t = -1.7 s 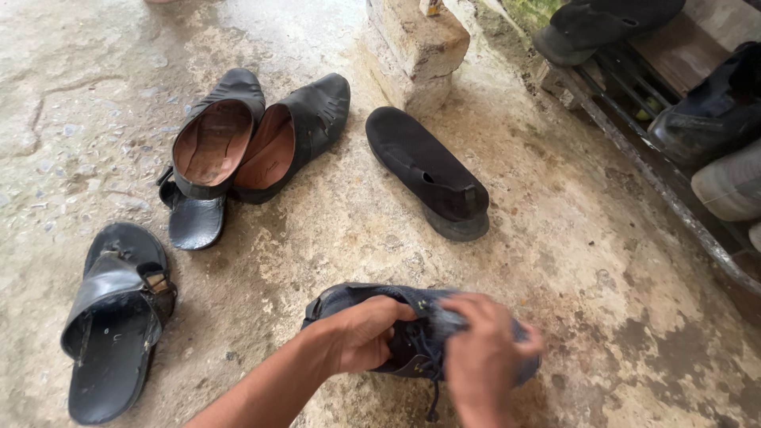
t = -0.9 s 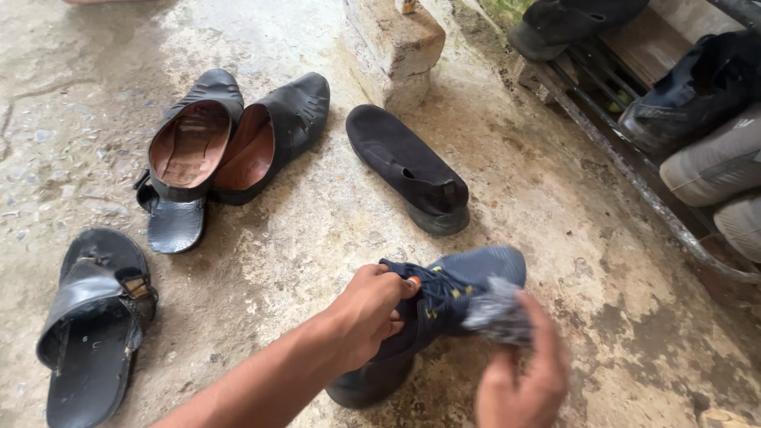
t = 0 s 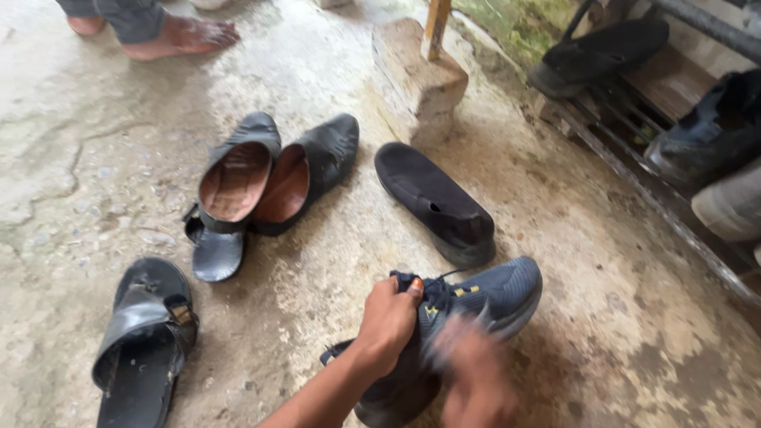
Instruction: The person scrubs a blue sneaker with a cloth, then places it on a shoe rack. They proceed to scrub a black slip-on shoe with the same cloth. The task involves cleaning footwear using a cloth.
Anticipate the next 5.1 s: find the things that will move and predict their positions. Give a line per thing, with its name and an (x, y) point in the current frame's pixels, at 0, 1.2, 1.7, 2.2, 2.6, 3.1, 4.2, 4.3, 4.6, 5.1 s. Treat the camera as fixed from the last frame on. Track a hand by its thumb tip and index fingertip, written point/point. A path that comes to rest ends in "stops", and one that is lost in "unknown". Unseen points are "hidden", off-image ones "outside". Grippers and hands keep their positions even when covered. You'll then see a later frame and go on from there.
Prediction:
blue lace-up sneaker: (438, 327) (435, 316) (447, 327) (440, 327) (442, 324) (412, 326) (409, 344) stops
grey knitted cloth: (449, 339) (415, 355) (431, 364) (427, 370) (426, 372) (456, 372) (434, 285) (451, 288) (374, 295) (396, 279)
left hand: (417, 280)/(419, 295) (412, 278)/(414, 294) (430, 287)/(423, 315) (419, 283)/(425, 317) (422, 282)/(424, 309) (411, 352)/(385, 367) (405, 390)/(378, 399) (408, 390)/(379, 400) (403, 391)/(383, 397) (403, 389)/(384, 391)
right hand: (459, 355)/(444, 331) (470, 348)/(467, 311) (432, 372)/(444, 344) (433, 387)/(443, 352) (429, 387)/(442, 361) (454, 399)/(470, 367) (422, 304)/(429, 282) (435, 304)/(441, 284) (384, 311)/(379, 293) (402, 290)/(395, 275)

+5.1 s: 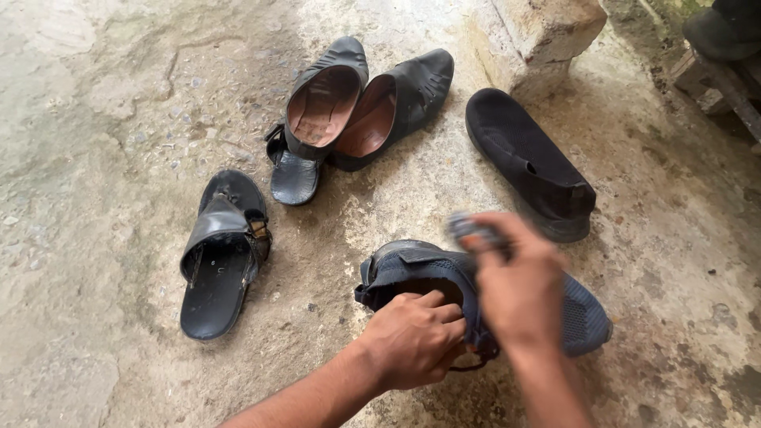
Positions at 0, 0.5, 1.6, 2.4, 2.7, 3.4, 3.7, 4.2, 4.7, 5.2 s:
blue lace-up sneaker: (476, 300) (480, 299) (474, 297) (477, 297) (483, 303) (482, 292) (470, 283) (464, 275) stops
grey knitted cloth: (476, 234) (438, 234) (551, 316) (517, 304) (590, 333) (581, 338) (506, 305) (496, 294) (487, 277) (486, 262)
left hand: (458, 344)/(437, 341) (466, 344)/(442, 335) (464, 335)/(431, 341) (468, 329)/(434, 337) (481, 316)/(455, 318) (472, 272)/(467, 283) (465, 258)/(466, 272) (461, 249)/(463, 261) (464, 247)/(469, 263) (464, 252)/(469, 264)
right hand: (481, 247)/(475, 230) (449, 243)/(439, 223) (572, 325)/(546, 304) (556, 328)/(527, 306) (609, 359)/(583, 330) (594, 350)/(579, 329) (526, 338)/(500, 309) (517, 325)/(501, 293) (507, 306)/(489, 274) (506, 275)/(489, 253)

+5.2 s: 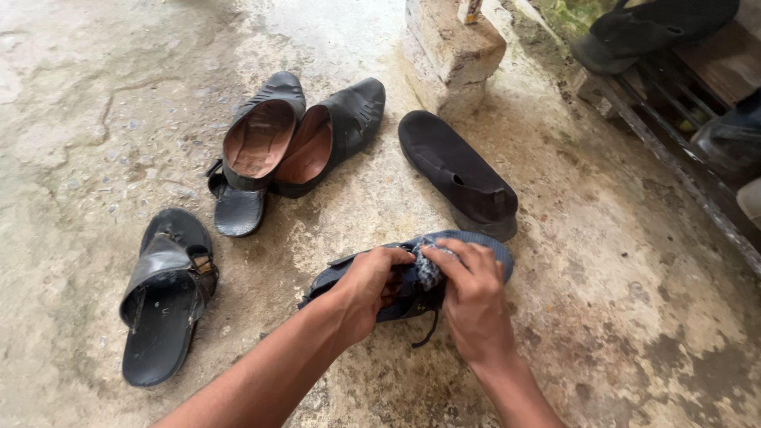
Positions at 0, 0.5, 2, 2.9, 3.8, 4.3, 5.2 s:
grey knitted cloth: (430, 264) (445, 264) (456, 270) (511, 261) (479, 219) (486, 239) (481, 262)
left hand: (406, 257)/(414, 268) (409, 257)/(417, 270) (410, 259)/(411, 278) (423, 273)/(398, 276) (418, 250)/(415, 268) (397, 273)/(390, 276) (391, 272)/(391, 277)
right hand: (450, 274)/(432, 255) (460, 275)/(438, 254) (474, 293)/(457, 260) (554, 277)/(510, 244) (493, 230)/(496, 203) (505, 248)/(482, 229) (497, 255)/(473, 247)

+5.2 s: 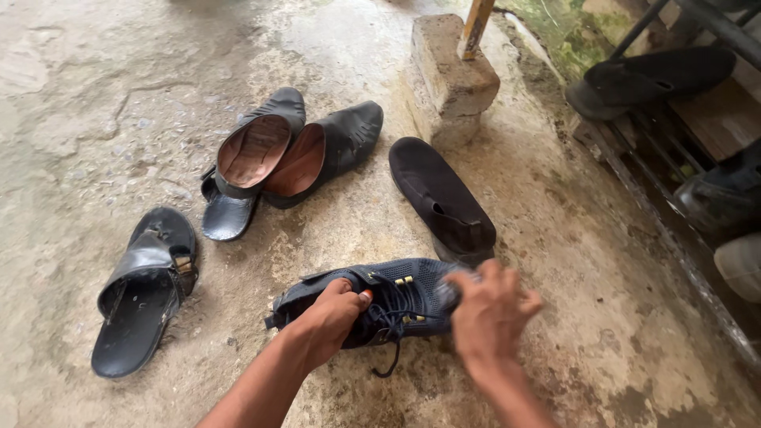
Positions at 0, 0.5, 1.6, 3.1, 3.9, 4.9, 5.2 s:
blue lace-up sneaker: (378, 303) (381, 307) (386, 306) (394, 342) (408, 353) (458, 267) (460, 329)
grey knitted cloth: (453, 292) (460, 289) (464, 282) (429, 387) (405, 342) (478, 257) (502, 270)
left hand: (366, 293)/(367, 297) (370, 298)/(371, 302) (375, 300)/(374, 297) (372, 288)/(392, 312) (388, 296)/(399, 308) (437, 186)/(458, 227) (469, 255)/(487, 290)
right hand: (469, 288)/(448, 277) (484, 299)/(456, 289) (493, 290)/(467, 269) (441, 380)/(411, 392) (444, 338)/(402, 336) (499, 283)/(463, 279) (526, 292)/(500, 273)

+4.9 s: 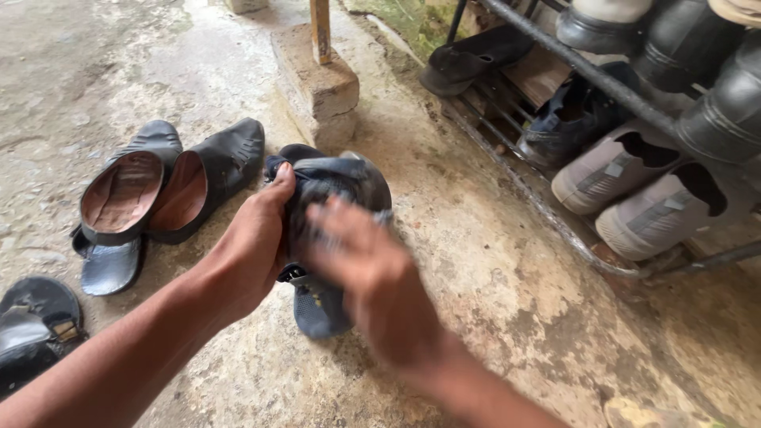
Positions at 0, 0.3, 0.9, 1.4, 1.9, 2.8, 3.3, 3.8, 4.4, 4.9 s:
blue lace-up sneaker: (327, 232) (339, 283) (341, 258) (278, 293) (203, 287) (205, 288) (198, 291) (195, 297) (302, 310) (293, 311)
grey knitted cloth: (323, 214) (337, 217) (304, 322) (354, 220) (326, 171) (336, 283) (336, 268) (346, 271) (426, 227) (420, 236)
left hand: (284, 166)/(319, 198) (328, 218)/(355, 243) (301, 207)/(341, 245) (276, 221)/(277, 217) (184, 228)/(206, 207) (152, 207)/(167, 245) (140, 207)/(155, 243) (142, 213)/(159, 247) (279, 402)/(277, 386) (278, 345)/(283, 345)
right hand: (347, 231)/(317, 237) (363, 229)/(334, 220) (330, 318)/(280, 301) (400, 236)/(365, 201) (369, 188)/(336, 162) (370, 287)/(333, 268) (361, 274)/(343, 252) (387, 268)/(355, 254) (450, 236)/(431, 211) (436, 235)/(422, 234)

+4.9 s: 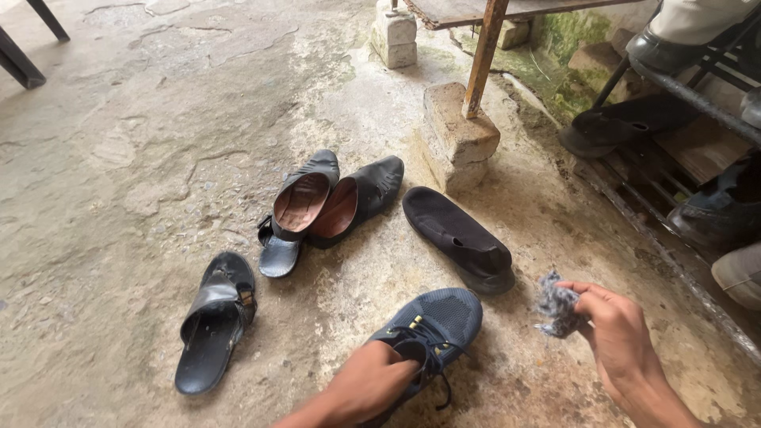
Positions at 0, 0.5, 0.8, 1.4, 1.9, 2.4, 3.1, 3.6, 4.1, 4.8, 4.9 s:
blue lace-up sneaker: (419, 345) (415, 346) (435, 377) (434, 374) (436, 376) (434, 376) (435, 380) (434, 373) (439, 371) (436, 378) (433, 378)
grey knitted cloth: (556, 306) (556, 313) (540, 333) (549, 341) (500, 345) (512, 342) (441, 337) (495, 377) (557, 346) (569, 351) (516, 381)
left hand: (403, 372)/(402, 373) (421, 343)/(429, 354) (424, 361)/(427, 363) (422, 358)/(435, 364) (420, 364)/(434, 368) (421, 363)/(429, 365) (425, 366)/(439, 369) (426, 361)/(437, 368) (422, 363)/(427, 365) stops
right hand: (576, 310)/(559, 305) (561, 301)/(575, 280) (527, 335)/(526, 303) (545, 370)/(538, 348) (518, 373)/(494, 361) (526, 366)/(496, 345) (489, 366)/(432, 337) (519, 404)/(485, 382) (548, 385)/(520, 352) (562, 385)/(527, 355) (530, 397)/(500, 378)

